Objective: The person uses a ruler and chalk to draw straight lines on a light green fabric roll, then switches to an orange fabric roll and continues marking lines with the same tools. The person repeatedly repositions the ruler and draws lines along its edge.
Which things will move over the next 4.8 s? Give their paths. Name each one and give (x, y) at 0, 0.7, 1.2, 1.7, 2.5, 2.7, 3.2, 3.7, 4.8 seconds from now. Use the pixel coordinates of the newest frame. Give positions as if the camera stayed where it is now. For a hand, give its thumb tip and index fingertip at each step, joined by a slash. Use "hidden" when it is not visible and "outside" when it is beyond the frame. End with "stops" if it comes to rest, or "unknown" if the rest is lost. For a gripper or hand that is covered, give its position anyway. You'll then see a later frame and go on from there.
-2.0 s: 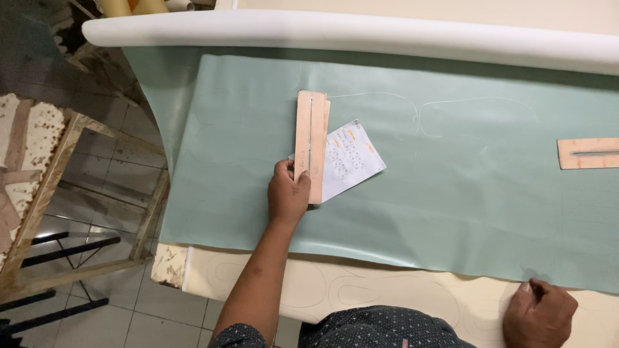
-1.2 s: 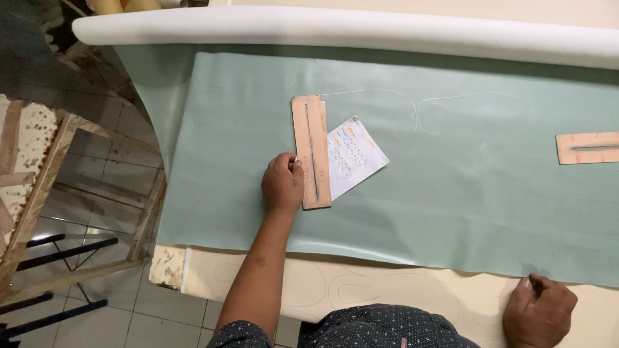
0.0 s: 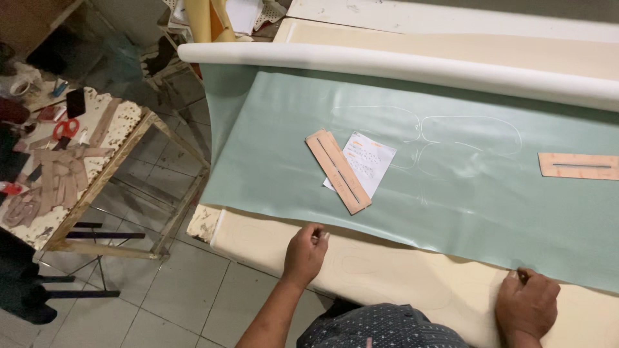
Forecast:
orange fabric roll with mustard backing: (206, 19) (206, 19) (206, 19) (206, 19) outside outside (211, 2) (222, 9) (228, 41)
left hand: (327, 235)/(322, 232) (242, 314)/(239, 311) (160, 248)/(158, 230) (163, 146)/(167, 132) outside outside outside outside (162, 98)/(178, 92)
right hand: (510, 269)/(521, 273) (349, 225)/(352, 208) (310, 178)/(326, 161) (254, 123)/(275, 101) (272, 141)/(297, 120) (277, 143)/(301, 125) (267, 143)/(297, 119) (273, 143)/(299, 119) (210, 192)/(249, 190)

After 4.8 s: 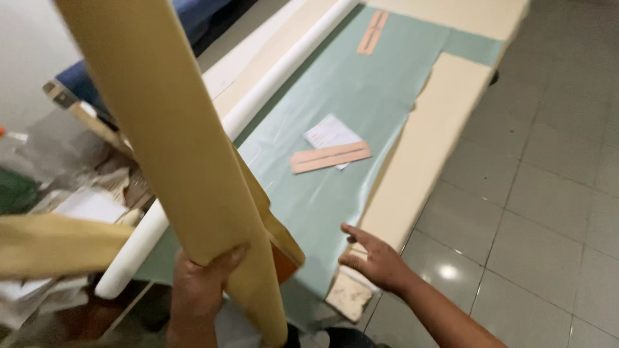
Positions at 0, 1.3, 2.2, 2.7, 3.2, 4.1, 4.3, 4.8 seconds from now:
orange fabric roll with mustard backing: (193, 169) (367, 102) hidden hidden (369, 83) (389, 116) (382, 120) (379, 136)
thin marking pen: hidden (452, 130) hidden hidden hidden (440, 63) (413, 78) (406, 84)
left hand: (235, 247)/(235, 228) (381, 87)/(376, 85) unknown
right hand: (339, 259)/(344, 222) (448, 132)/(443, 122) (481, 61)/(469, 64) (476, 43)/(464, 32) (467, 50)/(455, 42) (441, 67)/(427, 68) (417, 81)/(406, 77) (412, 89)/(404, 86)

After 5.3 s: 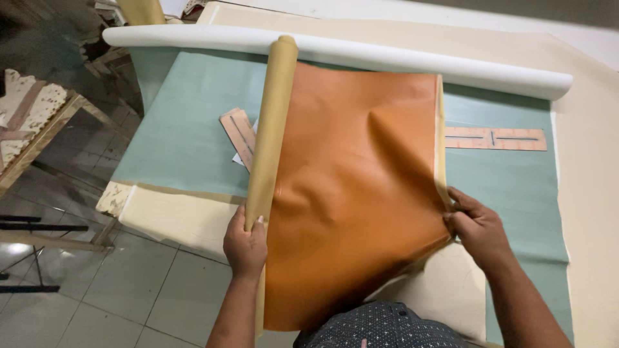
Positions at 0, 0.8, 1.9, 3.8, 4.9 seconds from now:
long slotted cardboard ruler template: (488, 138) (488, 138) (475, 137) (562, 312) (562, 312)
orange fabric roll with mustard backing: (346, 184) (373, 147) (373, 147) (404, 119) (468, 171)
thin marking pen: (437, 217) (463, 217) (497, 131) hidden hidden
left hand: (259, 217)/(248, 198) (297, 209)/(263, 178) (279, 229)/(254, 205) unknown
right hand: (451, 216)/(446, 190) (445, 221)/(462, 213) (480, 151)/(494, 126) outside (582, 206)/(593, 216)

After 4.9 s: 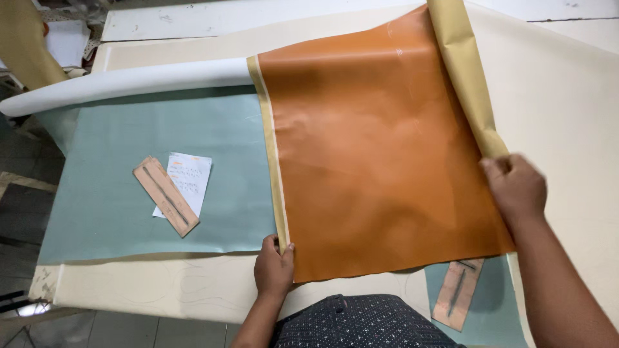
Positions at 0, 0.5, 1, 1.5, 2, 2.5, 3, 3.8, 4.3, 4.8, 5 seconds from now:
long slotted cardboard ruler template: (460, 284) (458, 290) (456, 295) outside (418, 260) (367, 252) (346, 270) stops
thin marking pen: hidden hidden hidden hidden (427, 247) (434, 243) (441, 239) (438, 247) hidden hidden hidden
left hand: (291, 245)/(276, 237) (295, 249)/(293, 248) (296, 248)/(296, 246) (296, 248)/(298, 249) (286, 252)/(281, 246) (294, 260)/(286, 238) (304, 266)/(298, 240) (298, 263)/(295, 240) (294, 259)/(297, 239) (296, 260)/(298, 241) (301, 264)/(289, 234)
right hand: (484, 166)/(498, 172) (440, 279)/(489, 274) (451, 278)/(487, 284) outside (400, 251)/(398, 248) (424, 249)/(452, 236) (418, 248)/(441, 239) (435, 248)/(433, 237) (433, 252)/(436, 240) stops

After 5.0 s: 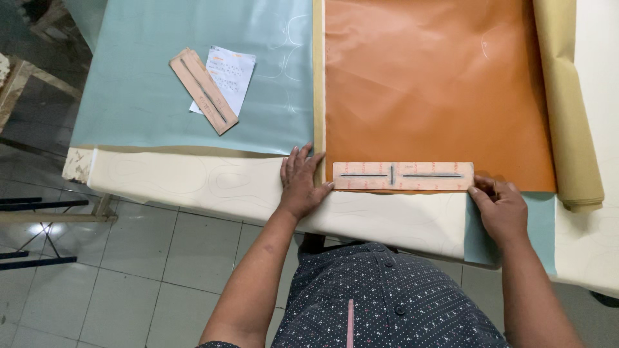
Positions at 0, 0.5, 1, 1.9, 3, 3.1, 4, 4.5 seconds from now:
thin marking pen: hidden hidden hidden (487, 183) (334, 167) (333, 159) (453, 159) (488, 169)
left hand: (332, 187)/(323, 156) (332, 186)/(319, 153) (333, 188)/(335, 170) (405, 218)/(408, 177) (405, 204)/(404, 174) (404, 203)/(403, 177) (412, 216)/(418, 182) (417, 201)/(430, 181)
right hand: (473, 190)/(478, 180) (474, 189)/(479, 181) (476, 191)/(477, 181) (477, 188)/(483, 183) (332, 176)/(336, 176) (332, 163)/(336, 162) (449, 160)/(452, 158) (488, 170)/(490, 169)

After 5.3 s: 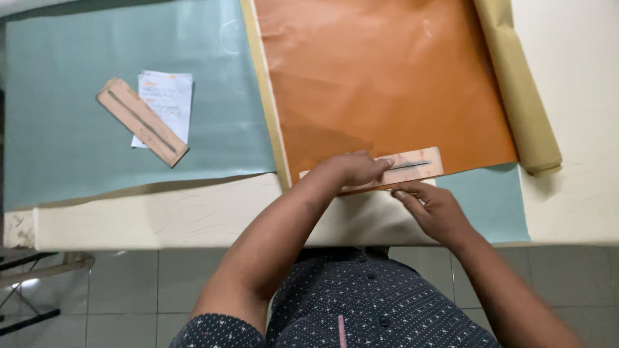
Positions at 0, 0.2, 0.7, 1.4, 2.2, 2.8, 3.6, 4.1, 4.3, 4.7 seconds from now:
thin marking pen: (395, 190) (342, 196) (367, 191) (401, 184) (452, 175) (440, 165) (334, 178) (350, 175) (366, 173) (454, 160)
left hand: (391, 163)/(379, 179) (394, 156)/(379, 176) (395, 157)/(381, 171) (382, 190)/(386, 190) (382, 201)/(406, 178) (378, 220)/(368, 186) (362, 221)/(365, 194) (362, 218)/(364, 191) stops
right hand: (399, 197)/(397, 189) (350, 200)/(340, 193) (326, 205)/(321, 191) (411, 188)/(414, 183) (460, 178)/(461, 176) (443, 165)/(446, 162) (338, 179)/(336, 174) (349, 179)/(352, 175) (372, 172)/(374, 170) (438, 162)/(444, 158)

